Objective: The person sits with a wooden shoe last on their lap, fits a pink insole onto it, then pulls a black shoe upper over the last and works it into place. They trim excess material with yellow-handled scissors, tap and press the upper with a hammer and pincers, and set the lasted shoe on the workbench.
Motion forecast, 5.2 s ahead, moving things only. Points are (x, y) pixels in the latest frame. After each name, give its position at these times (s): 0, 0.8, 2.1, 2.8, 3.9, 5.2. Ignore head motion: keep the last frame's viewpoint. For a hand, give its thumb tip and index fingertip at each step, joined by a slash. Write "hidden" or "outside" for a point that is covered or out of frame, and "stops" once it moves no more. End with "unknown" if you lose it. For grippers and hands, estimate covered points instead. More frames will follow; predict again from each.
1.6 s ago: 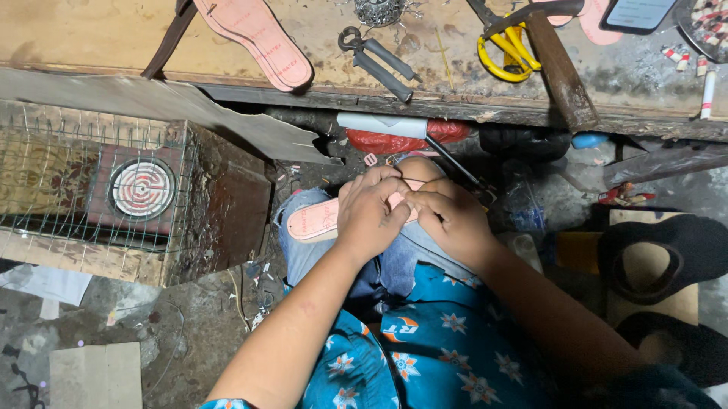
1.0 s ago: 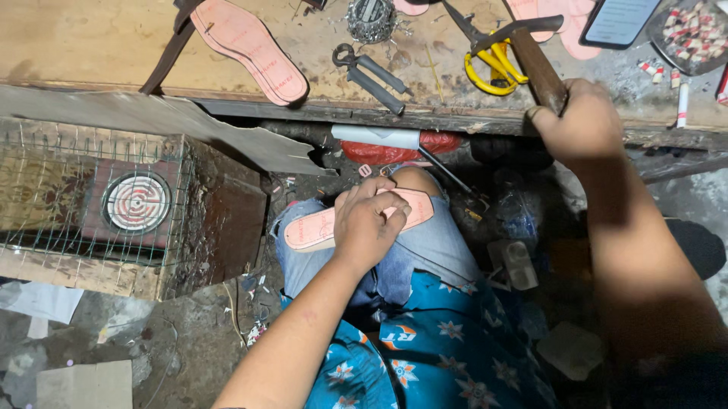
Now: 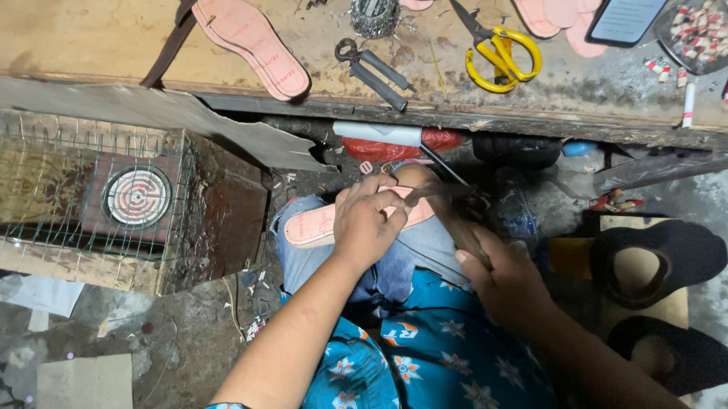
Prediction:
wooden shoe last with pink insole: (353, 218) (356, 221) (354, 218) (311, 257) (249, 253) (293, 300)
wooden-handled hammer: (457, 223) (470, 226) (476, 215) (504, 201) outside (532, 17)
yellow-handled scissors: (493, 45) (493, 45) (493, 45) (493, 45) (493, 45) (455, 101)
left hand: (406, 211)/(403, 209) (412, 234)/(399, 198) (410, 243)/(396, 197) (306, 221)/(296, 188) (197, 190)/(208, 180) (312, 261)/(320, 230)
right hand: (465, 257)/(470, 229) (470, 256)/(472, 230) (470, 252)/(473, 253) (503, 238)/(506, 225) (512, 32)/(539, 12) (447, 87)/(429, 118)

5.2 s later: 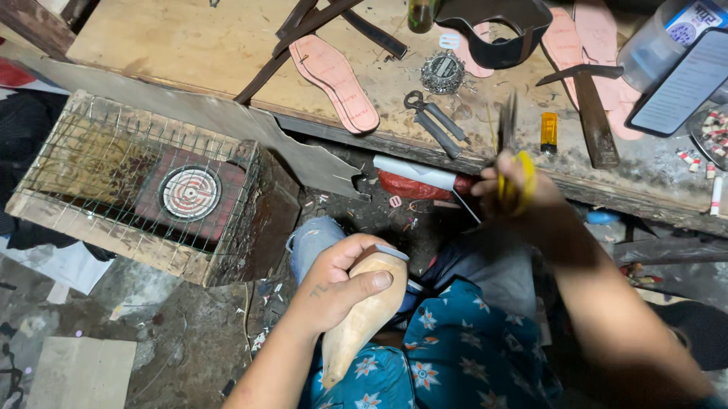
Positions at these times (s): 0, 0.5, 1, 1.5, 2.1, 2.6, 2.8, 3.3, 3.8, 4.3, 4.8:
wooden shoe last with pink insole: (364, 311) (360, 307) (363, 309) (352, 295) (352, 319) (355, 322) (356, 324) (368, 292) (367, 298) (365, 300) (354, 308)
yellow-handled scissors: (508, 165) (507, 169) (517, 147) (474, 241) (435, 281) (442, 283) (448, 288) (415, 259) (419, 272) (422, 270) (458, 280)
left hand: (387, 280)/(392, 255) (380, 278)/(384, 254) (383, 280)/(388, 255) (365, 256)/(371, 237) (377, 285)/(385, 262) (383, 292)/(389, 271) (387, 291)/(394, 270) (371, 254)/(376, 228) (363, 262)/(372, 233) (365, 265)/(375, 241) (387, 296)/(390, 252)
right hand: (509, 153)/(486, 176) (515, 158)/(488, 195) (510, 150)/(537, 155) (467, 225)/(461, 202) (429, 322)/(427, 250) (448, 306)/(437, 271) (445, 299)/(451, 278) (396, 299)/(414, 236) (401, 311)/(431, 275) (406, 305)/(429, 252) (440, 307)/(446, 255)

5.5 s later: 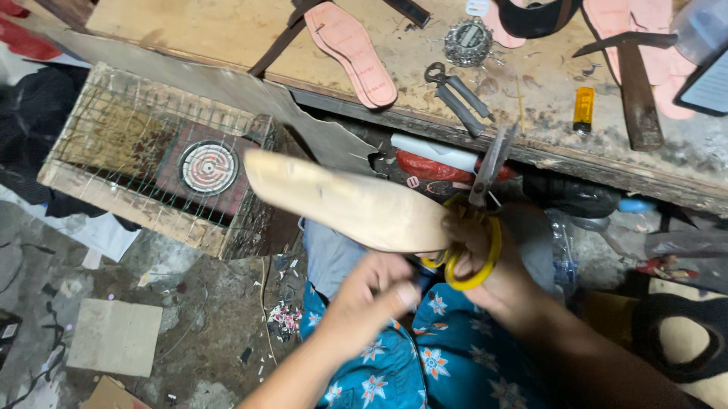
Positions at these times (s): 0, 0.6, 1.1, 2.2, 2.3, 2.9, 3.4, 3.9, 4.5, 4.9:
wooden shoe last with pink insole: (350, 204) (322, 175) (308, 168) (254, 217) (257, 214) (246, 225) (241, 226) (247, 225) (248, 231) (246, 233)
yellow-handled scissors: (474, 211) (444, 226) (462, 245) (423, 265) stops
left hand: (424, 295)/(417, 272) (382, 230)/(373, 189) (378, 235)/(385, 200) (368, 268)/(378, 228) (364, 269)/(380, 232) (368, 276)/(379, 242) (364, 276)/(375, 244) (362, 281)/(376, 246) (370, 288)/(380, 249) (367, 288)/(383, 257)
right hand: (448, 221)/(443, 214) (412, 252)/(411, 231) (431, 260)/(437, 224) (399, 305)/(422, 253) (401, 313)/(425, 265) (399, 307)/(427, 246) (402, 315)/(426, 239) (403, 316)/(418, 259) (403, 311)/(413, 241) (404, 318)/(419, 245)

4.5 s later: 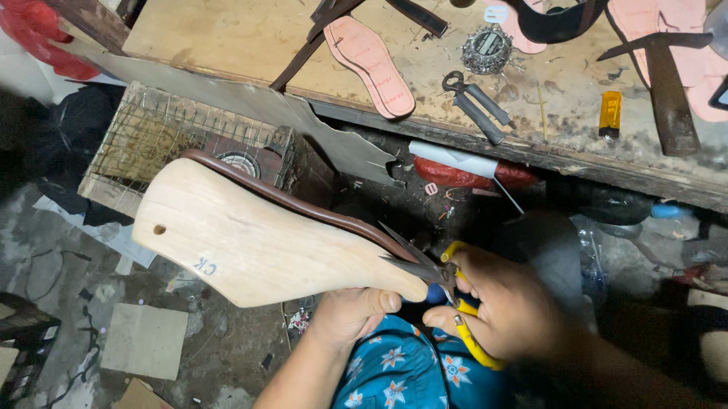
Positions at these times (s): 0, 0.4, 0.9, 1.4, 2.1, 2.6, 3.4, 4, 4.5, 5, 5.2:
wooden shoe last with pink insole: (271, 244) (269, 246) (269, 252) (406, 272) (398, 270) (390, 281) (411, 291) (411, 289) (403, 276) (377, 239) (422, 236)
yellow-handled scissors: (447, 281) (446, 282) (449, 290) (507, 246) (484, 274) (494, 289) (477, 277) (482, 245) (444, 268) (510, 189) (583, 122)
left hand: (391, 302)/(401, 262) (389, 302)/(404, 270) (388, 301)/(396, 259) (348, 233)/(350, 208) (363, 213)/(371, 179) (343, 236)/(370, 185) (381, 256)/(403, 203) (390, 248)/(405, 196) (361, 207)/(396, 176) (408, 268)/(378, 190) (449, 273)/(421, 188)
right hand: (425, 326)/(435, 253) (427, 333)/(441, 257) (428, 323)/(444, 283) (514, 251)/(485, 251) (454, 331)/(426, 255) (458, 310)/(447, 250) (437, 308)/(466, 262) (463, 290)/(488, 237) (433, 278)/(422, 261) (498, 220)/(514, 200) (568, 142)/(608, 120)

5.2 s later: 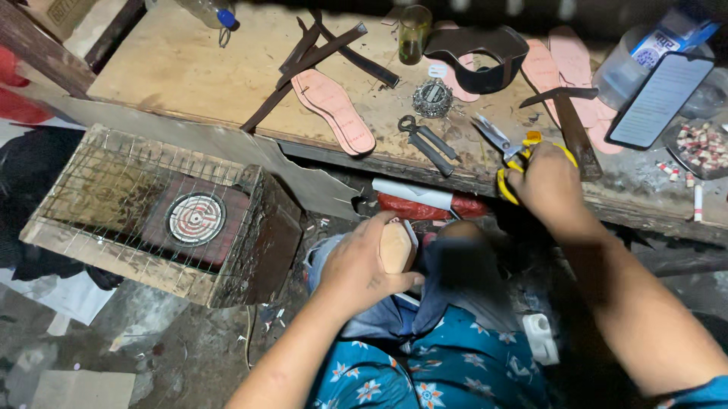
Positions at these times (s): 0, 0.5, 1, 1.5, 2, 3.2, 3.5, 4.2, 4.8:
wooden shoe last with pink insole: (394, 250) (382, 237) (382, 263) (116, 310) (158, 296) (157, 194) (163, 193) (165, 218) (137, 275)
left hand: (419, 281)/(389, 207) (404, 266)/(360, 206) (328, 303)/(330, 277) (100, 388)/(120, 366) (136, 303)/(148, 303) (129, 208)/(139, 203) (133, 206)/(146, 200) (147, 242)/(161, 238) (115, 261)/(135, 257)
right hand: (506, 170)/(534, 152) (468, 168)/(473, 154) (425, 230)/(421, 228) (464, 229)/(474, 209) (469, 230)/(479, 225) (464, 214)/(474, 214) (468, 223)/(477, 222) (428, 232)/(436, 217) (454, 235)/(461, 225)

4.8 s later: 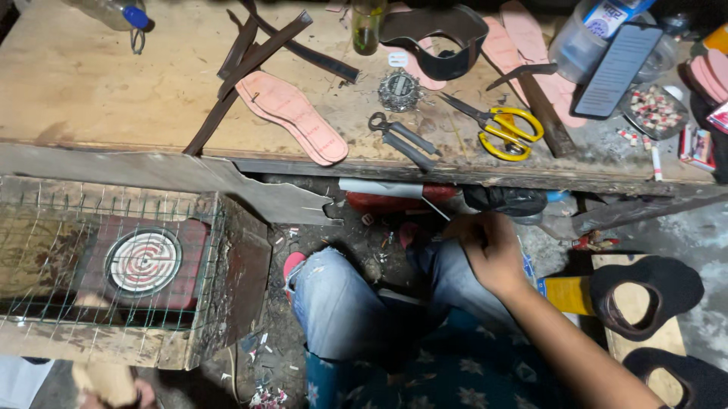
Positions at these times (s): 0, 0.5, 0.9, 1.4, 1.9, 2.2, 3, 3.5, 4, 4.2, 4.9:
wooden shoe last with pink insole: (100, 358) (238, 318) (329, 292) (393, 295) (420, 303) (412, 295) (395, 296) (383, 292) stops
black shoe upper: (677, 382) (677, 382) (677, 382) (706, 398) (590, 278) (594, 274) (721, 332) outside outside stops
black shoe upper: (645, 295) (645, 295) (645, 295) (645, 295) (645, 295) (645, 295) (645, 295) (645, 295) (645, 295) (645, 294) (660, 309)
left hand: (66, 351)/(91, 335) (133, 376)/(149, 351) (287, 328)/(297, 307) (344, 316)/(348, 305) (383, 336)/(369, 310) (370, 315)/(361, 299) (331, 323)/(341, 304) (301, 324)/(312, 304) (308, 313)/(316, 300) stops
right hand: (468, 236)/(473, 224) (501, 247)/(506, 239) (593, 333)/(603, 322) (666, 383)/(690, 386) (570, 338)/(580, 330) (559, 334)/(566, 322) (632, 339)/(665, 318) (676, 371)/(698, 375) (619, 331)/(636, 320) (630, 328)/(652, 323) (644, 346)/(671, 346)

